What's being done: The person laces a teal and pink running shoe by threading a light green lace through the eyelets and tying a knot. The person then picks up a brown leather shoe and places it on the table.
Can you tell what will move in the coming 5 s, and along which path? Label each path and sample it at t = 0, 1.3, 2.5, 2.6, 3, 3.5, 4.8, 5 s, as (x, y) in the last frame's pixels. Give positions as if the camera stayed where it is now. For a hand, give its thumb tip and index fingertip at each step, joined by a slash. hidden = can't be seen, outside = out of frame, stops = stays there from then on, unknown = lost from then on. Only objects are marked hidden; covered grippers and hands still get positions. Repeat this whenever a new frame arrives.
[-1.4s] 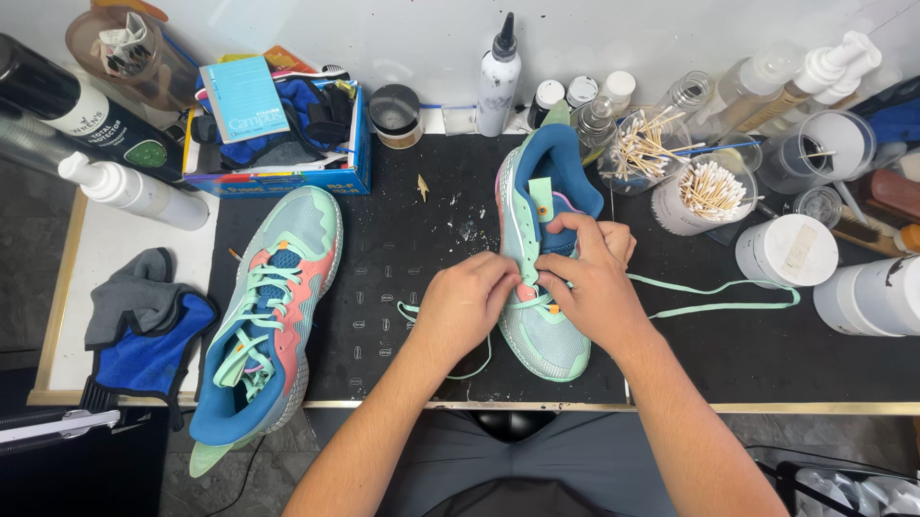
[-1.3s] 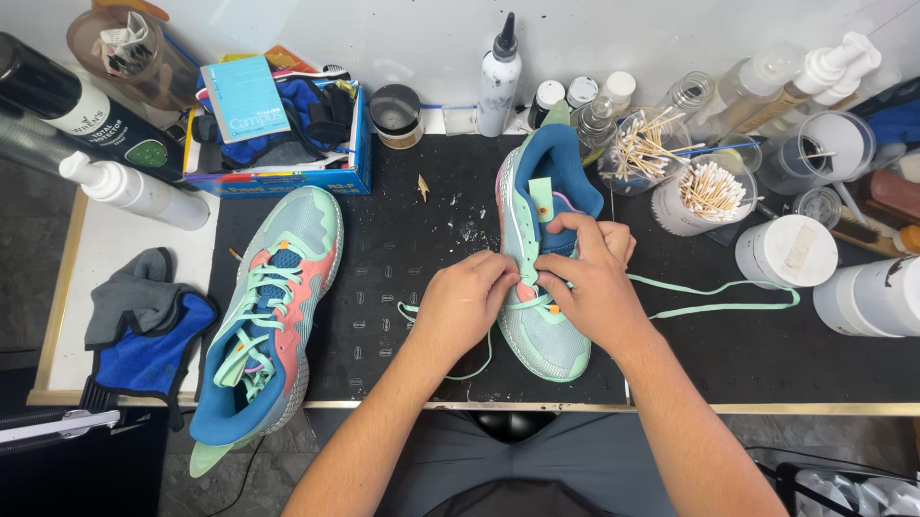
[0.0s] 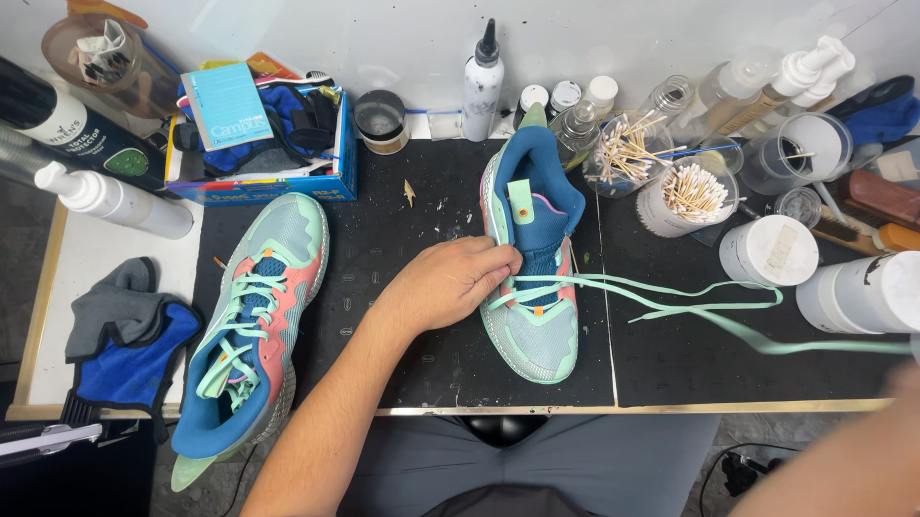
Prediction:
teal and pink running shoe: (532, 251) (542, 251) (557, 249) (557, 249) (552, 254) (554, 252) (558, 242) (558, 242)
light green shoelace: (575, 281) (579, 279) (576, 279) (575, 277) (574, 280) (576, 277) (545, 277) (549, 279)
left hand: (507, 274)/(514, 271) (504, 286)/(520, 274) (525, 252)/(530, 220) (547, 217)/(548, 176) (571, 206)/(574, 187) (575, 198)/(575, 192) (351, 204)/(326, 189) (483, 251)/(473, 228)
right hand: (819, 297)/(818, 285) (724, 260)/(727, 249) (606, 278)/(611, 278) (604, 279)/(609, 279) (592, 278)/(586, 268) (604, 258)/(601, 267) (663, 327)/(663, 315) (659, 305)/(660, 299)

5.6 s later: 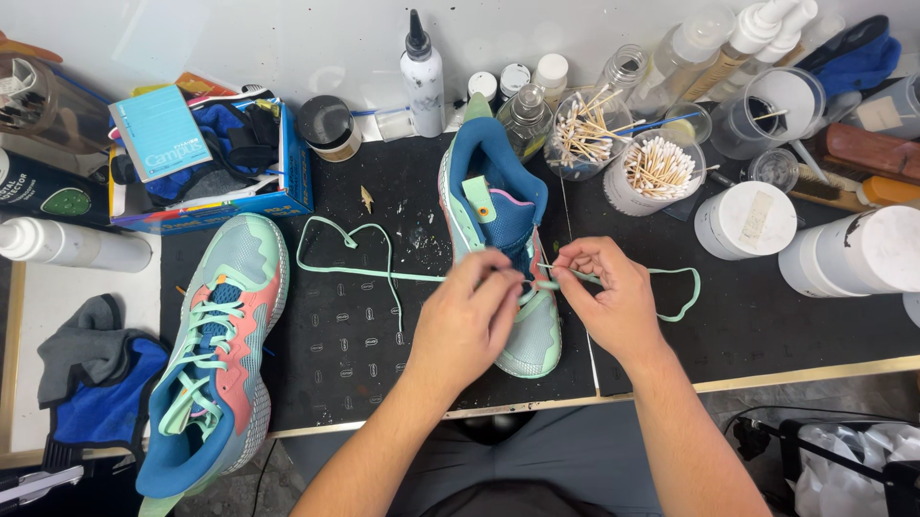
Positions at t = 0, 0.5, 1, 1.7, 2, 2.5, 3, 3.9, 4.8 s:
teal and pink running shoe: (500, 241) (505, 242) (505, 243) (474, 253) (471, 256) (472, 256) (478, 256) (478, 249) (477, 248)
light green shoelace: (540, 283) (539, 278) (524, 286) (477, 293) (439, 276) (472, 301) (463, 277) (479, 274) (470, 265)
left hand: (517, 298)/(518, 281) (523, 285)/(523, 270) (520, 278)/(512, 265) (466, 279)/(466, 266) (304, 236)/(314, 237) (459, 290)/(444, 278) (420, 230)/(405, 232) (446, 270)/(438, 243) (436, 235)/(429, 235)
right hand: (556, 273)/(564, 255) (550, 280)/(559, 262) (538, 274)/(533, 260) (506, 279)/(486, 267) (511, 280)/(496, 277) (500, 287)/(491, 287) (514, 286)/(504, 282) (520, 278)/(506, 260) (513, 285)/(506, 262)

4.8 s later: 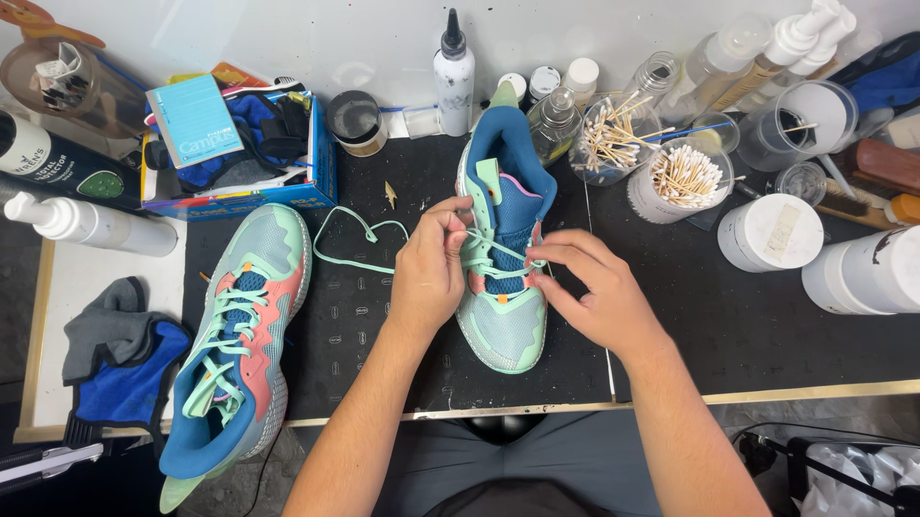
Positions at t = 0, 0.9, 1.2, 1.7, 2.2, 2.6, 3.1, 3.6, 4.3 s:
light green shoelace: (497, 258) (477, 251) (475, 253) (475, 254) (503, 256) (524, 263) (525, 257) stops
left hand: (465, 226)/(457, 226) (429, 216)/(448, 224) (415, 213)/(437, 220) (414, 227)/(431, 225) (472, 243)/(464, 219) (513, 263)/(500, 251) (520, 235)/(498, 229) (515, 228)/(495, 225) (500, 235)/(494, 208)
right hand: (539, 281)/(534, 257) (530, 276)/(518, 262) (542, 264)/(537, 265) (534, 279)/(531, 267) (537, 266)/(544, 260) (537, 266)/(544, 261) (536, 266)/(540, 260) (543, 265)/(536, 247) (541, 259)/(537, 247)

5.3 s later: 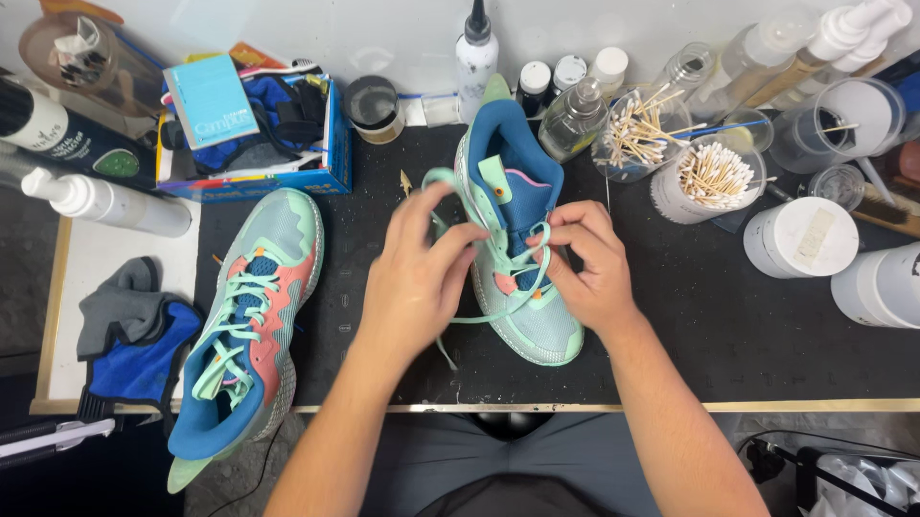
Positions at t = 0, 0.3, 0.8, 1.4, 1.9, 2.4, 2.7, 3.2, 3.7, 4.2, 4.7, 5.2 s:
teal and pink running shoe: (517, 234) (520, 241) (519, 239) (518, 239) (515, 247) (520, 252) (510, 261) (512, 260) (508, 262) (503, 267) (505, 265) (498, 271)
light green shoelace: (520, 260) (529, 265) (534, 263) (469, 257) (462, 273) (481, 300) (481, 300) (481, 300) (476, 304) (469, 306) (454, 281) (471, 310)
left hand: (479, 265)/(483, 246) (507, 257)/(510, 237) (507, 255)/(505, 244) (431, 257)/(440, 265) (410, 234)/(389, 205) (493, 217)/(487, 199) (491, 228)/(485, 190) (489, 220)/(476, 193) (478, 320)/(472, 308) (463, 288)/(469, 295) (381, 238)/(367, 257) (453, 290)/(449, 272)
right hand: (533, 254)/(534, 242) (542, 241)/(538, 237) (565, 231)/(559, 230) (555, 278)/(565, 258) (557, 290)/(567, 264) (518, 225)/(514, 180) (526, 207)/(526, 196) (553, 240)/(551, 214) (516, 275)/(514, 272) (483, 324)/(481, 304) (512, 325)/(512, 319) (512, 347)/(527, 321)

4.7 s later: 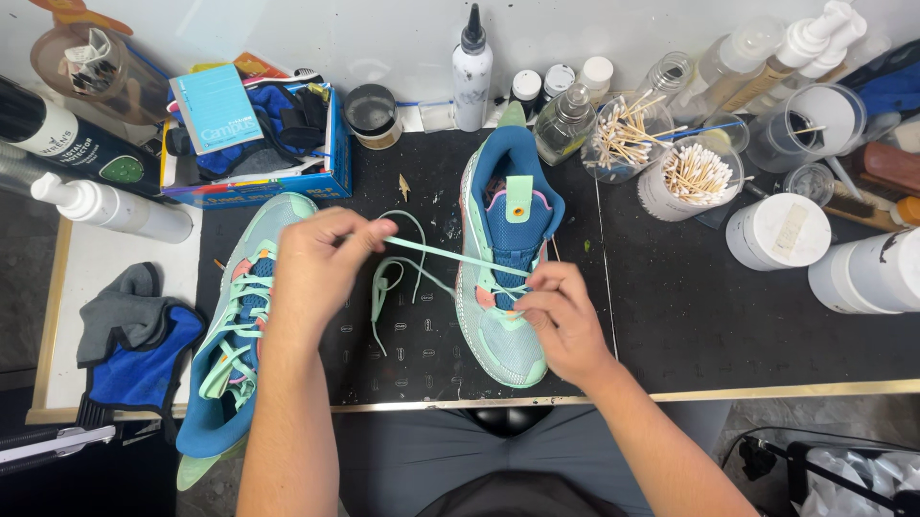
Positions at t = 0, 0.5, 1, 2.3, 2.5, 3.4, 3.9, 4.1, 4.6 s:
light green shoelace: (467, 261) (486, 284) (548, 296) (485, 282) (462, 278) (463, 289) (543, 261) (543, 271) (525, 276)
left hand: (390, 228)/(376, 248) (460, 278)/(457, 260) (468, 285)/(466, 274) (443, 279)/(439, 271) (466, 286)/(460, 276) (470, 276)/(485, 250) (462, 265)/(481, 249) (464, 261)/(481, 250) (486, 293)/(486, 270)
right hand: (516, 314)/(516, 308) (516, 334)/(531, 309) (666, 307)/(666, 301) (543, 283)/(546, 270) (500, 287)/(498, 273) (489, 277)/(489, 261) (806, 250)/(801, 244) (900, 263)/(896, 255) (565, 298)/(577, 266)

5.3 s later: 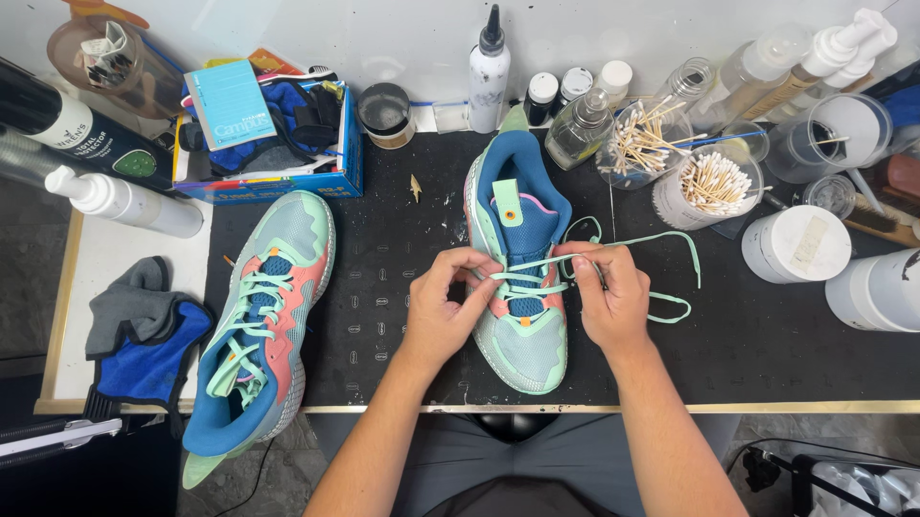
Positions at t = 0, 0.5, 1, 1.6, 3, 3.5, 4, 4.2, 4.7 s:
teal and pink running shoe: (520, 260) (521, 262) (520, 263) (533, 265) stops
light green shoelace: (535, 273) (541, 273) (551, 272) (563, 272) (515, 285) (534, 287) (575, 287) (575, 286) (559, 292)
left hand: (492, 279)/(486, 261) (493, 290)/(498, 268) (510, 310)/(509, 262) (522, 279)/(517, 219) (280, 210)/(298, 222) (422, 253)/(398, 212) (555, 287)/(565, 270) (558, 284)/(565, 271) (559, 283)/(553, 261)
right hand: (578, 258)/(580, 260) (583, 265)/(586, 266) (618, 269)/(624, 270) (626, 272)/(638, 269) (679, 257)/(685, 231) (697, 253)/(702, 247) (625, 291)/(626, 271) (608, 299)/(599, 282) (575, 289)/(572, 277)

